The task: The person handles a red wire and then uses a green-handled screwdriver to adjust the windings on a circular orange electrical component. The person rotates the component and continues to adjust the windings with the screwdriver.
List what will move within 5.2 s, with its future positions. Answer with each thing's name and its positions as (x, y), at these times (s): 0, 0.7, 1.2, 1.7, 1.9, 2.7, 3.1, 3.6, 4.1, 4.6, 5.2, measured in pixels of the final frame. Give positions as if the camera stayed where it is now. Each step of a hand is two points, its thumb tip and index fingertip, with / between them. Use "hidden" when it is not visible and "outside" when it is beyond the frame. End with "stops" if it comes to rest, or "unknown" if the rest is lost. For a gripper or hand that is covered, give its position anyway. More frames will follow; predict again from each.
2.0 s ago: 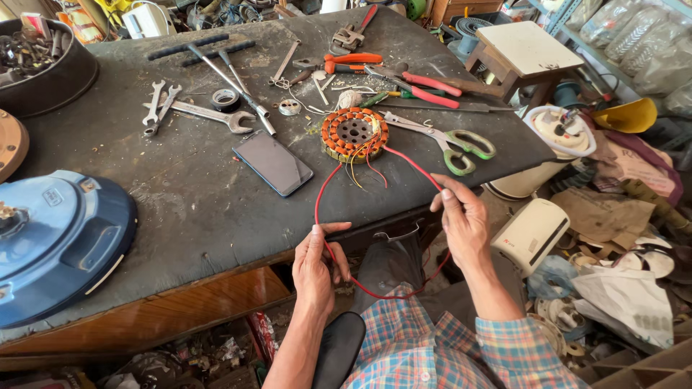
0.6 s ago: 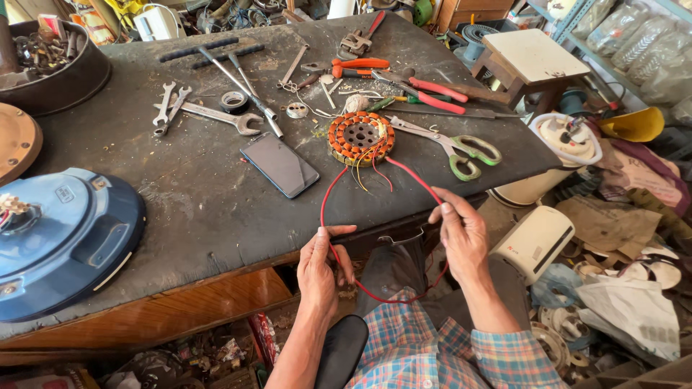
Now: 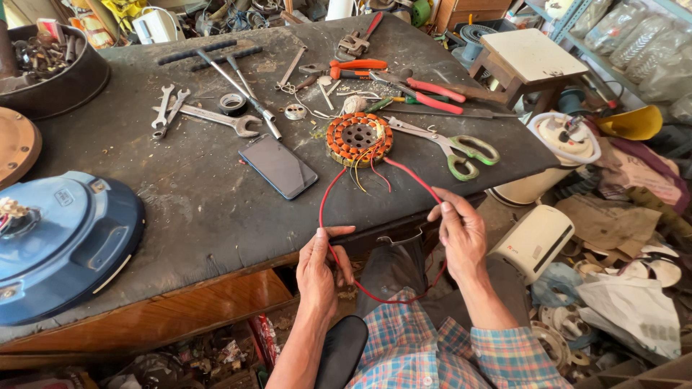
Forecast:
right hand: (445, 203)/(435, 189) (431, 209)/(424, 197) (431, 210)/(424, 196) (432, 207)/(427, 192) (431, 199)/(425, 185) (436, 202)/(432, 189) (429, 209)/(422, 196) (433, 209)/(426, 195) (459, 232)/(454, 220) (453, 234)/(446, 222) (441, 233)/(434, 220)

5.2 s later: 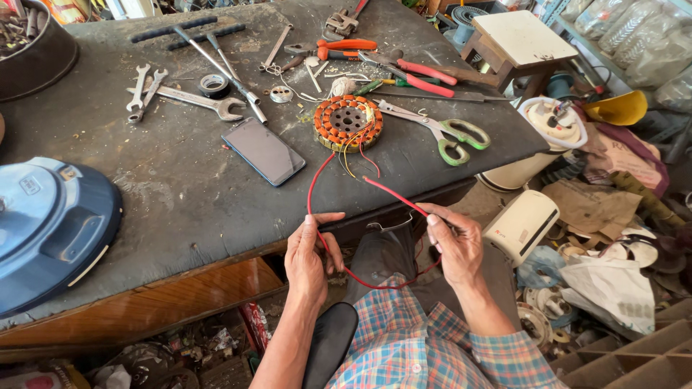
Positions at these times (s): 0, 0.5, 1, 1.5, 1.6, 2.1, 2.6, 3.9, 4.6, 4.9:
right hand: (431, 219)/(424, 206) (429, 218)/(421, 206) (424, 214)/(418, 201) (411, 216)/(402, 203) (412, 217)/(403, 204) (425, 194)/(421, 179) (428, 192)/(422, 177) (422, 214)/(415, 198) (418, 224)/(410, 212) (421, 222)/(415, 209)

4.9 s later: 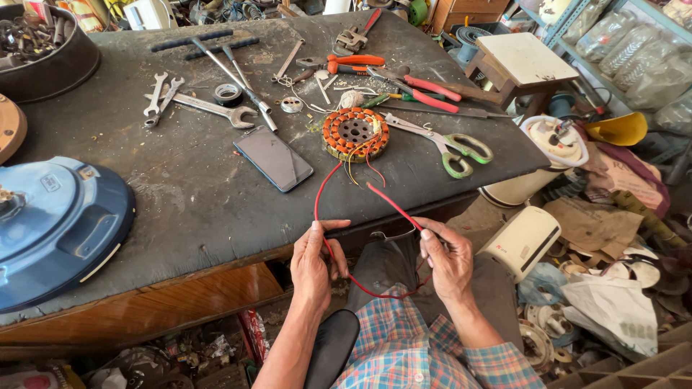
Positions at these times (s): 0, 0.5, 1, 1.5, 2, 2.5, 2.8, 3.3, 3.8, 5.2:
left hand: (313, 222)/(347, 224) (313, 222)/(347, 224) (313, 222)/(347, 224) (313, 222)/(347, 223) (313, 223)/(347, 224) (313, 221)/(348, 224) (313, 222)/(348, 225) (313, 222)/(347, 224) (314, 222)/(347, 224) (345, 235)/(378, 247)
right hand: (424, 233)/(418, 220) (412, 227)/(404, 215) (418, 225)/(409, 213) (415, 231)/(407, 218) (419, 231)/(411, 219) (421, 228)/(413, 215) (425, 231)/(417, 219) (427, 226)/(420, 214) (425, 227)/(418, 214) (417, 242)/(407, 233)

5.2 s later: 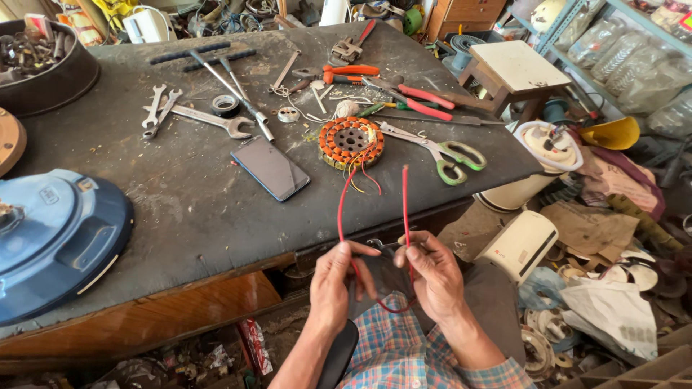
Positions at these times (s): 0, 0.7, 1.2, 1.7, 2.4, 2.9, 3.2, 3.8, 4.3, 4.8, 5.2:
red wire: (394, 311) (436, 271) (534, 220) (496, 175) (511, 158) (523, 128) (553, 153) (443, 258) (443, 258) hidden hidden
left hand: (342, 242)/(376, 254) (453, 254)/(460, 235) (578, 173)/(576, 191) (520, 133)/(526, 141) (526, 126)/(536, 127) (534, 124)/(536, 140) (554, 168)/(552, 160) (432, 139)/(416, 86) (378, 176)/(342, 104) (367, 169)/(337, 101) (355, 145)/(329, 85)
right hand: (414, 249)/(404, 240) (466, 251)/(457, 239) (540, 262)/(533, 252) (504, 216)/(498, 211) (433, 127)/(431, 121) (459, 118)/(459, 113) (503, 170)/(504, 166) (557, 248)/(560, 244) (557, 222)/(563, 210) (389, 153)/(391, 127) (376, 155)/(383, 130)

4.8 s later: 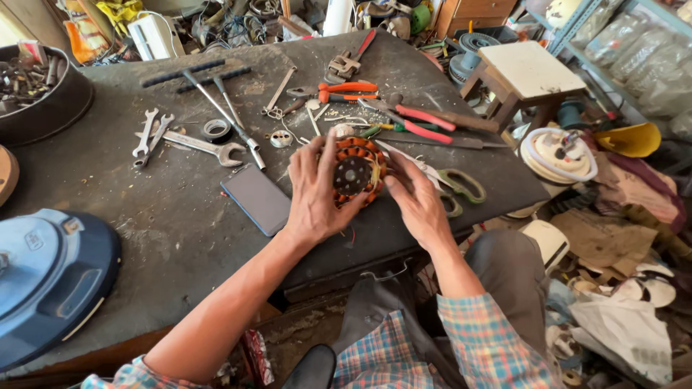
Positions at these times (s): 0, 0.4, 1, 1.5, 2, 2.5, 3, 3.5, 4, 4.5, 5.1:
circular stator with orange windings: (354, 173) (350, 178) (355, 175) (356, 175) (350, 175) (350, 176) (353, 177) (353, 176) (352, 176) (345, 189) (334, 221)
left hand: (363, 193)/(329, 129) (350, 169)/(323, 109) (369, 160)/(357, 96) (367, 166)/(361, 110) (357, 170)/(348, 112) (355, 175)/(350, 120) (356, 176)/(352, 124) (356, 174)/(353, 126) (356, 177)/(358, 130) (327, 147)/(353, 135) (322, 145)/(355, 138)
right hand: (386, 177)/(389, 148) (372, 179)/(381, 151) (384, 173)/(391, 146) (383, 163)/(382, 148) (376, 165)/(374, 149) (373, 169)/(373, 150) (370, 167)/(373, 150) (371, 167)/(374, 150) (389, 161)/(382, 144) (383, 195)/(382, 173) (328, 281)/(344, 182)

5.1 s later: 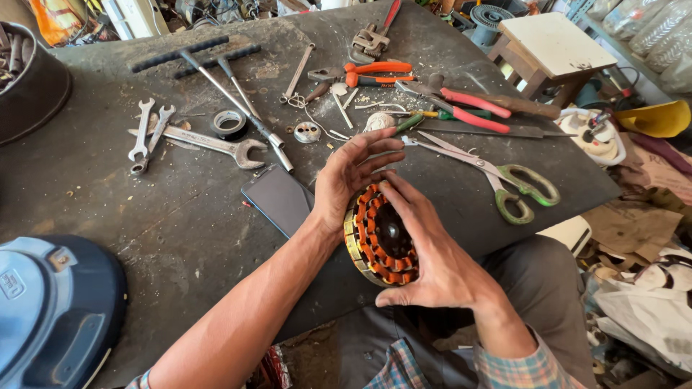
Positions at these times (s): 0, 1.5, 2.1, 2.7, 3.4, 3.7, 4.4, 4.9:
circular stator with orange windings: (384, 234) (379, 160) (375, 156) (372, 158) (372, 174) (369, 168) stops
green-handled screwdriver: hidden hidden hidden hidden hidden hidden (408, 128) (432, 104)
left hand: (357, 140)/(392, 130) (315, 116)/(392, 118) (312, 115)/(383, 114) (311, 114)/(380, 117) (360, 132)/(373, 118) (350, 124)/(385, 140) (339, 121)/(376, 132) (342, 123)/(380, 133)
right hand: (374, 302)/(387, 184) (376, 217)/(423, 111) (366, 208)/(425, 109) (360, 208)/(421, 116) (346, 216)/(392, 113) (359, 185)/(391, 110) (421, 127)/(415, 115) (437, 92)/(435, 86)

